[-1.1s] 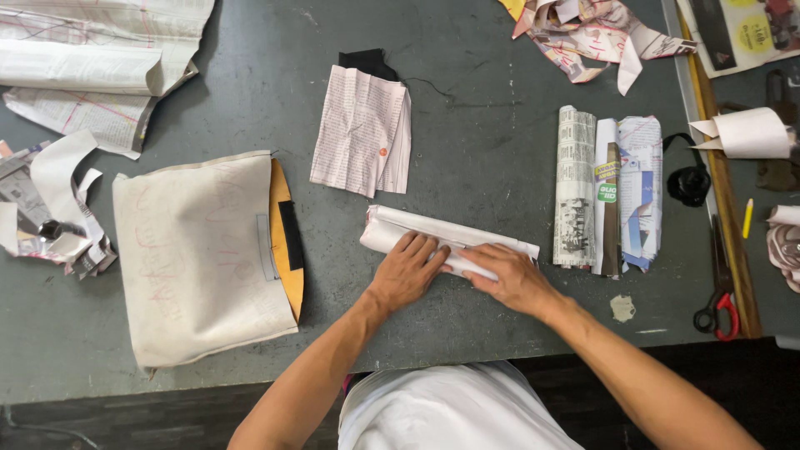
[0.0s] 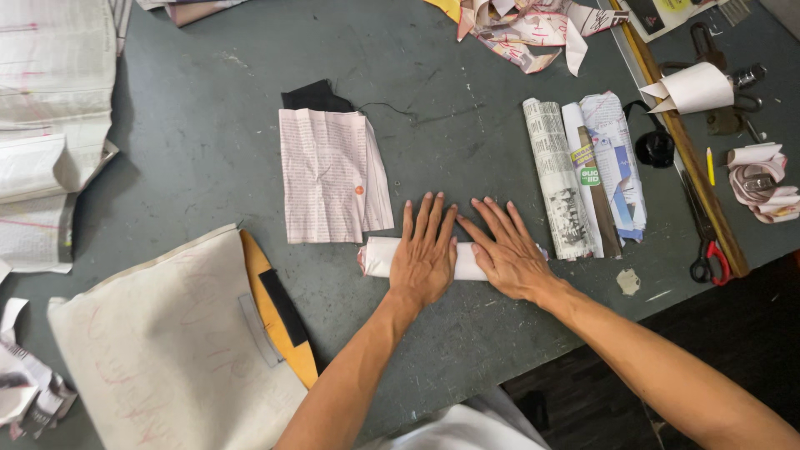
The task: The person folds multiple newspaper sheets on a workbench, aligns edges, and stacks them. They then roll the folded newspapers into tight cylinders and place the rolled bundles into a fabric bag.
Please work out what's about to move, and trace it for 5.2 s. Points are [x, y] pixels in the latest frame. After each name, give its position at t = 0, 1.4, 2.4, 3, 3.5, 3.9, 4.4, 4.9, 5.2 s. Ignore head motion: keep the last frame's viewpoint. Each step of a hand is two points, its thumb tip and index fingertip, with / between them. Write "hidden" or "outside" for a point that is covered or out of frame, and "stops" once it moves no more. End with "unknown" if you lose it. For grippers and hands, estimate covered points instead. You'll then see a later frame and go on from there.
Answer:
white rolled paper sheet: [452, 260] [518, 155] [538, 146] [547, 146] [557, 142] [551, 143] [540, 165] stops
dark metal padlock: [729, 119] [722, 99] [541, 136] [572, 128] [578, 129] [577, 128] [563, 148] stops
cream fabric bag with yellow lining: [181, 350] [181, 350] [181, 350] [181, 350] [181, 350] [181, 350] [181, 350] [213, 322] [179, 323]
left hand: [455, 242]/[452, 205] [509, 178]/[479, 164] [533, 187]/[504, 161] [532, 181]/[507, 163] [541, 178]/[515, 161] [535, 184]/[510, 169] [404, 283]/[388, 261] [279, 325]/[248, 320] [175, 356]/[185, 357]
right hand: [475, 251]/[462, 216] [695, 119]/[720, 101] [562, 152]/[529, 142] [555, 158]/[543, 127] [548, 165]/[538, 138] [545, 170]/[536, 147] [497, 186]/[492, 165] [370, 252]/[362, 227] [328, 310]/[309, 292]

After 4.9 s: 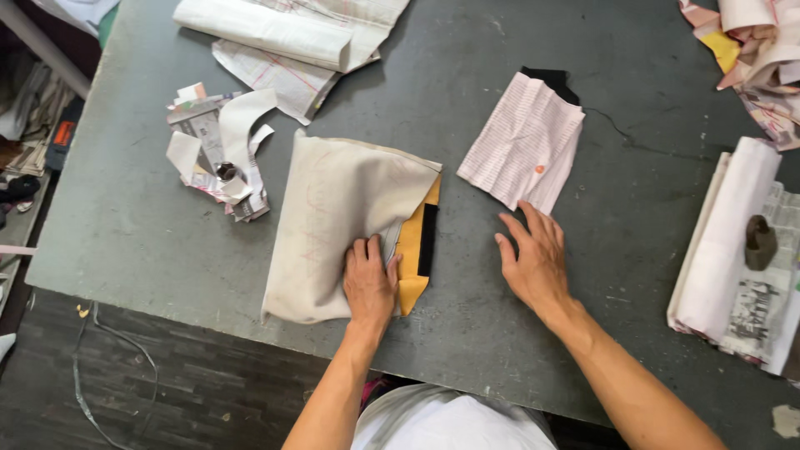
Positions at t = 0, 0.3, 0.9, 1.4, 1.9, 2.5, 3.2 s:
cream fabric bag with yellow lining: [350, 230] [334, 217] [339, 278] [322, 288] [331, 285] [329, 284] [355, 263]
crumpled newspaper pieces: hidden hidden [325, 291] [329, 280] [337, 279] [473, 259] [524, 247]
left hand: [395, 258]/[377, 240] [333, 229]/[335, 235] [265, 282]/[265, 280] [260, 265]/[260, 264] [259, 258]/[261, 259] [256, 254]/[261, 253] [262, 241]/[265, 244]
right hand: [498, 241]/[503, 217] [449, 260]/[442, 238] [347, 262]/[317, 254] [322, 253]/[302, 245] [352, 279]/[330, 240] [504, 264]/[489, 241] [550, 260]/[566, 229]

